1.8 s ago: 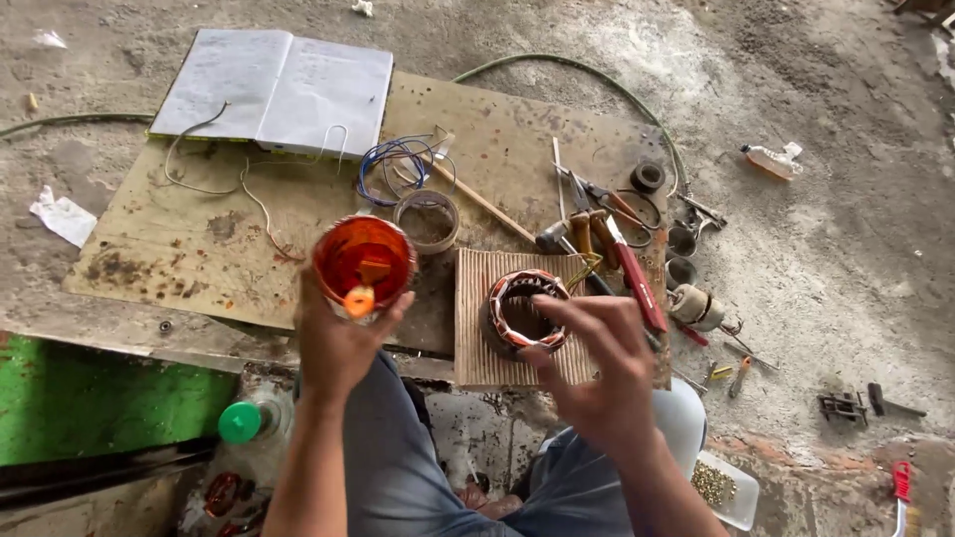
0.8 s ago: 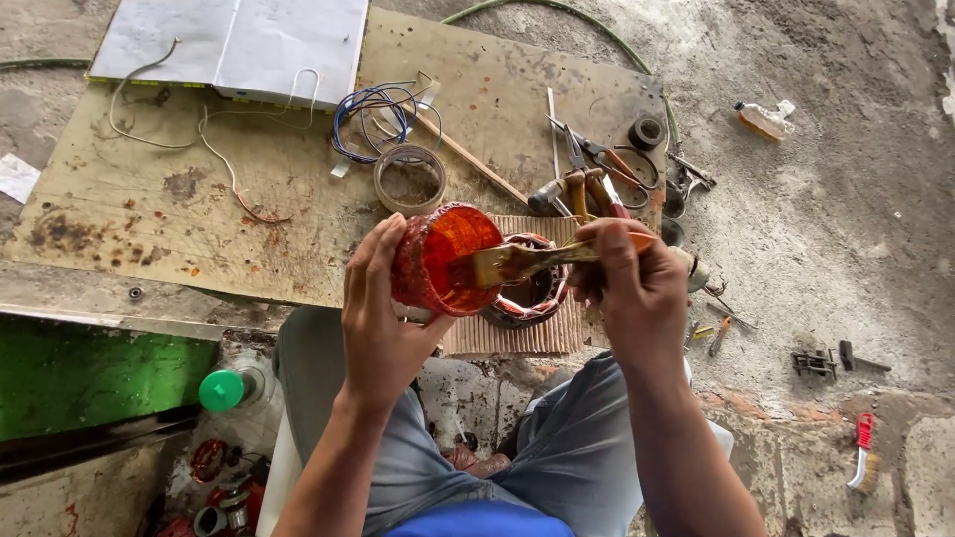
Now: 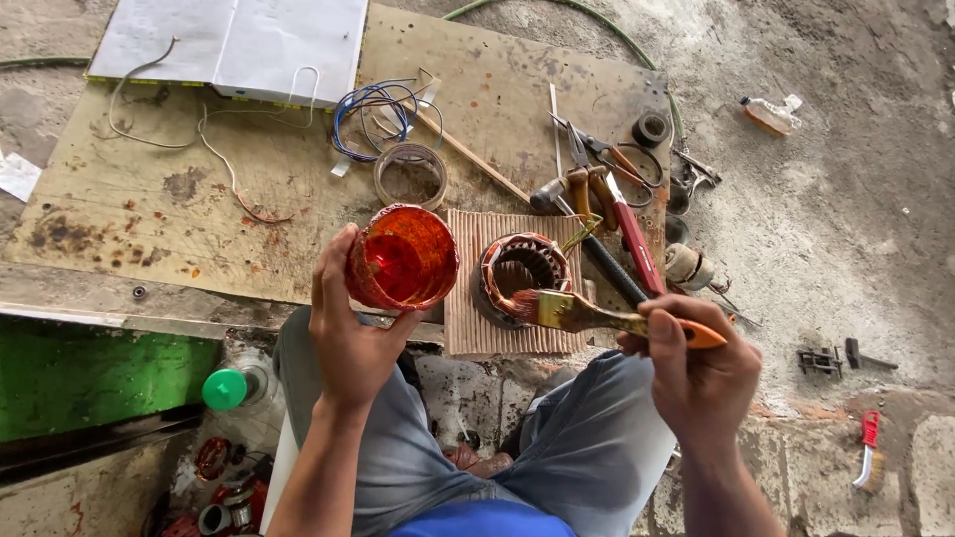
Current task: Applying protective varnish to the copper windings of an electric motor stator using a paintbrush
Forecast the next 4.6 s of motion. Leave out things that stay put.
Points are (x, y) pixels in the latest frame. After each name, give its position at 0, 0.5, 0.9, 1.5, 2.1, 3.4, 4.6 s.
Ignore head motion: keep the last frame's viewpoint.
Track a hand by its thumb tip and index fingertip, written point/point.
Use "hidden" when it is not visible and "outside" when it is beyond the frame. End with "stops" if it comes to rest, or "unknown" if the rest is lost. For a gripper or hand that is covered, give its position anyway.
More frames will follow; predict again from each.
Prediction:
red varnish cup: (403, 258) (412, 257) (437, 262) (445, 262) (428, 279) (468, 251) (419, 237)
orange-handled paintbrush: (612, 321) (641, 334) (645, 297) (541, 263) (583, 240) (597, 255) (598, 257)
left hand: (423, 296)/(346, 235) (436, 294)/(358, 230) (447, 298)/(381, 232) (456, 295)/(399, 228) (440, 293)/(378, 242) (465, 279)/(430, 208) (422, 282)/(368, 212)
right hand: (657, 320)/(647, 312) (679, 343)/(679, 332) (698, 322)/(696, 289) (575, 239)/(567, 249) (611, 215)/(599, 219) (597, 263)/(614, 240) (613, 252)/(615, 244)

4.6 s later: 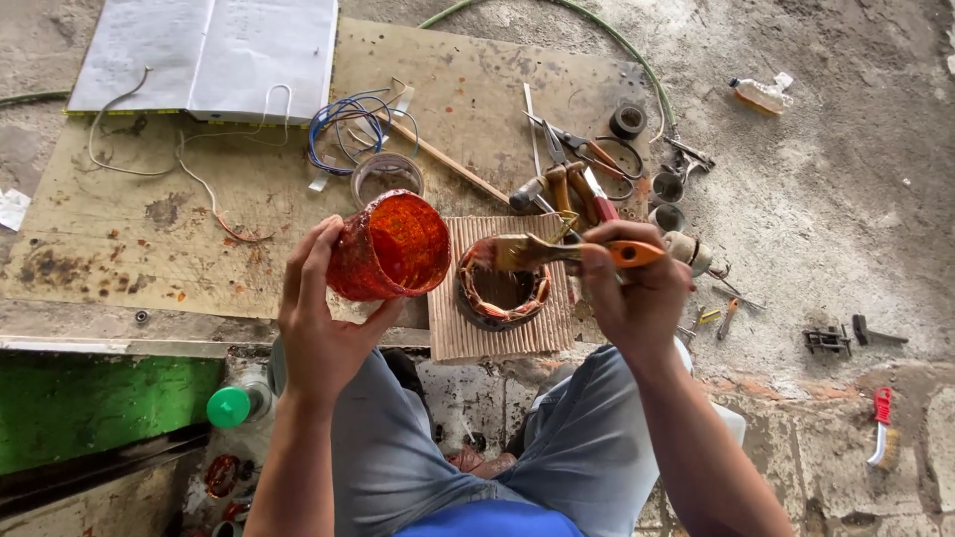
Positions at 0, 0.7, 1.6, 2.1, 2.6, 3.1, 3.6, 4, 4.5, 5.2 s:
red varnish cup: (389, 248) (409, 236) (439, 269) (401, 261) (393, 257) (412, 276) (436, 288) (442, 282) (392, 256) (397, 254)
orange-handled paintbrush: (570, 254) (615, 265) (525, 269) (569, 276) (629, 317) (646, 291) (655, 340) (519, 283) (567, 247) (602, 251)
left hand: (399, 291)/(335, 228) (411, 280)/(354, 211) (443, 301)/(389, 233) (406, 298)/(347, 243) (399, 300)/(339, 240) (414, 314)/(361, 251) (437, 317)/(392, 257) (449, 314)/(389, 246) (402, 297)/(334, 242) (410, 298)/(343, 239)
right hand: (583, 248)/(585, 240) (637, 258)/(639, 255) (539, 252)/(537, 255) (613, 263)/(594, 266) (666, 314)/(665, 308) (689, 291)/(680, 285) (728, 372)/(712, 337) (516, 280)/(526, 271) (612, 225)/(593, 232) (613, 249)/(623, 241)

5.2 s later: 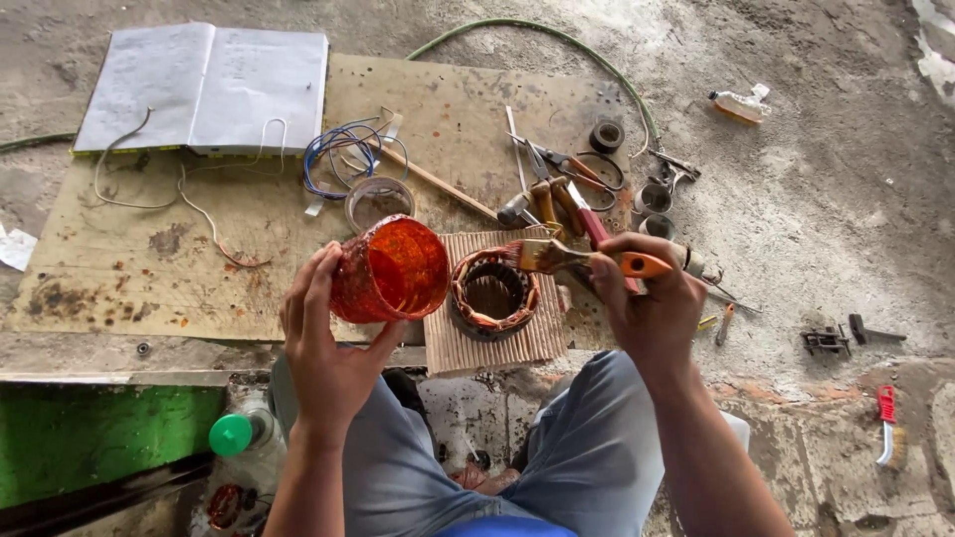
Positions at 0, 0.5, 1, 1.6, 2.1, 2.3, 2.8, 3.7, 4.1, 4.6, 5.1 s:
red varnish cup: (389, 270) (391, 273) (407, 277) (406, 274) (372, 270) (370, 272) (383, 277) (432, 303) (403, 288) stops
orange-handled paintbrush: (583, 260) (592, 284) (638, 305) (516, 279) (555, 310) (574, 328) (623, 334) (504, 302) (569, 307) (632, 306) (614, 328)
left hand: (403, 313)/(337, 258) (403, 316)/(334, 261) (417, 313)/(355, 257) (418, 309)/(358, 256) (397, 311)/(319, 261) (395, 312)/(316, 262) (401, 317)/(328, 265) (439, 333)/(379, 276) (415, 323)/(349, 275) stops
right hand: (593, 257)/(603, 249) (599, 281)/(610, 275) (657, 304)/(663, 300) (554, 259)/(544, 263) (582, 299)/(579, 296) (591, 331)/(597, 323) (650, 340)/(658, 335) (496, 299)/(508, 284) (612, 297)/(597, 299) (673, 302)/(666, 296) (670, 335)/(645, 333)

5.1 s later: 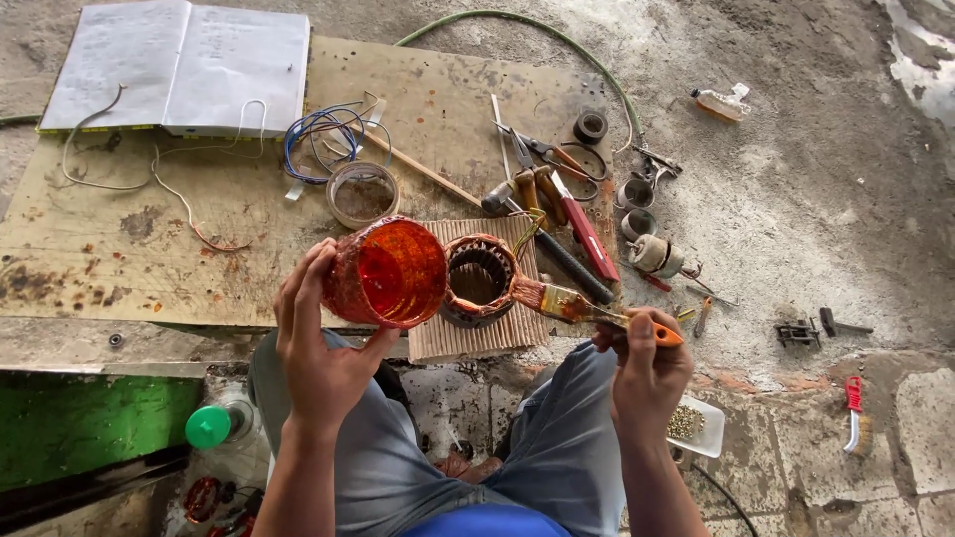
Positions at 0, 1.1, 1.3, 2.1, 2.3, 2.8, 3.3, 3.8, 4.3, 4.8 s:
red varnish cup: (385, 273) (374, 260) (367, 261) (367, 266) (366, 265) (371, 265) (389, 264) (370, 260) (371, 259) (364, 270)
orange-handled paintbrush: (594, 313) (534, 262) (537, 292) (542, 231) (579, 246) (598, 249) (449, 271) (531, 255) (537, 267) (526, 273)
left hand: (398, 313)/(328, 259) (394, 300)/(318, 250) (390, 301)/(315, 251) (385, 308)/(310, 253) (382, 305)/(308, 253) (389, 305)/(315, 250) (406, 300)/(332, 247) (397, 299)/(319, 249) (396, 299)/(318, 249) (388, 309)/(309, 262)
right hand: (647, 319)/(624, 318) (580, 251)/(567, 255) (563, 284)/(563, 279) (567, 214)/(567, 215) (602, 229)/(602, 232) (621, 230)/(623, 236) (436, 270)/(450, 250) (560, 243)/(556, 246) (534, 274)/(550, 264) (528, 278)/(530, 275)

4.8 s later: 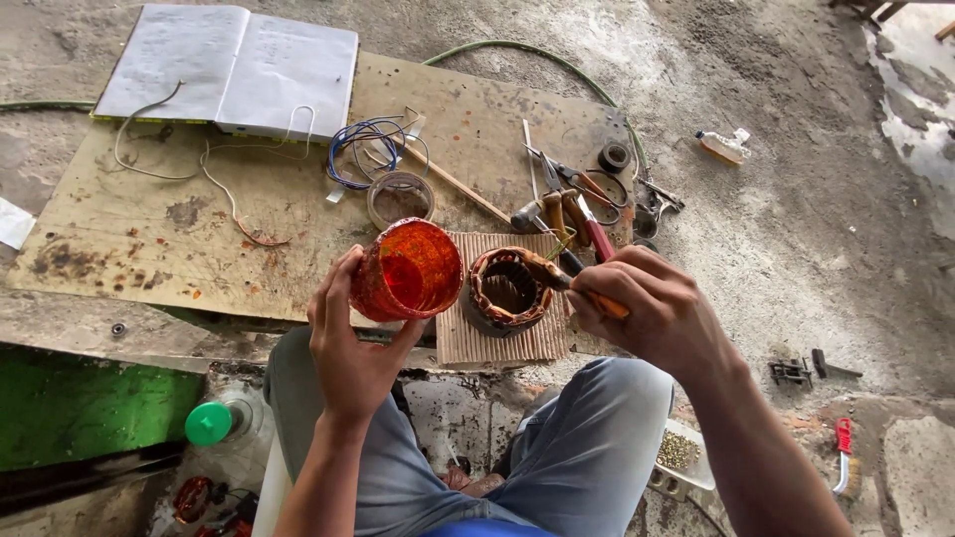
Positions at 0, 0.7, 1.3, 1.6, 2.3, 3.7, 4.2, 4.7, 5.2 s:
red varnish cup: (406, 272) (408, 274) (434, 274) (444, 276) (418, 267) (437, 270) (423, 260) (421, 259) (409, 260)
orange-handled paintbrush: (569, 283) (545, 283) (595, 277) (513, 282) (569, 263) (514, 268) (565, 268) (555, 266) (552, 250)
left hand: (424, 311)/(357, 260) (422, 314)/(359, 258) (436, 312)/(384, 256) (446, 313)/(393, 250) (438, 306)/(372, 251) (444, 306)/(391, 251) (442, 293)/(377, 245) (443, 285)/(368, 235) (435, 288)/(357, 242)
right hand: (570, 288)/(573, 286) (535, 296)/(545, 286) (613, 289)/(622, 273) (504, 291)/(510, 266) (606, 256)/(598, 258) (506, 287)/(517, 257) (609, 244)/(587, 256) (583, 242)/(571, 249) (577, 223)/(557, 228)

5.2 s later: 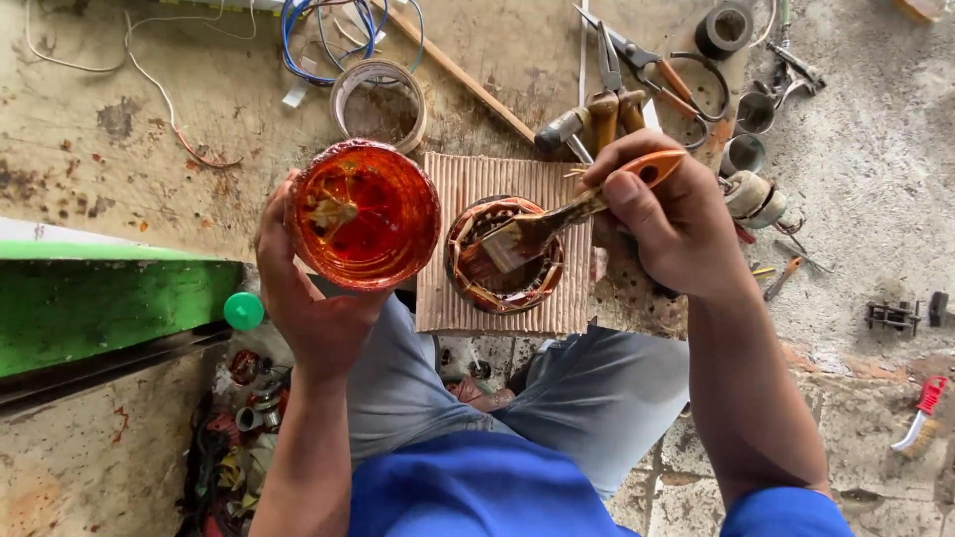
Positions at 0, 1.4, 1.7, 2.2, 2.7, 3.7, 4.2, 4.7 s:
red varnish cup: (364, 216) (374, 239) (377, 237) (406, 186) (400, 199) (367, 196) (383, 209) (396, 214)
orange-handled paintbrush: (570, 213) (597, 218) (607, 264) (694, 278) (725, 277) (542, 270) (674, 282) (529, 250)
left hand: (405, 251)/(281, 196) (382, 257)/(282, 214) (376, 264)/(295, 211) (425, 235)/(326, 160) (419, 245)/(322, 173) (390, 240)/(283, 177) (411, 252)/(293, 185) (414, 251)/(313, 199)
right hand: (614, 177)/(586, 177) (658, 147)/(627, 169) (664, 230)/(651, 233) (738, 247)/(741, 252) (785, 246)/(777, 245) (525, 297)/(526, 272) (725, 312)/(758, 292) (582, 233)/(578, 220)

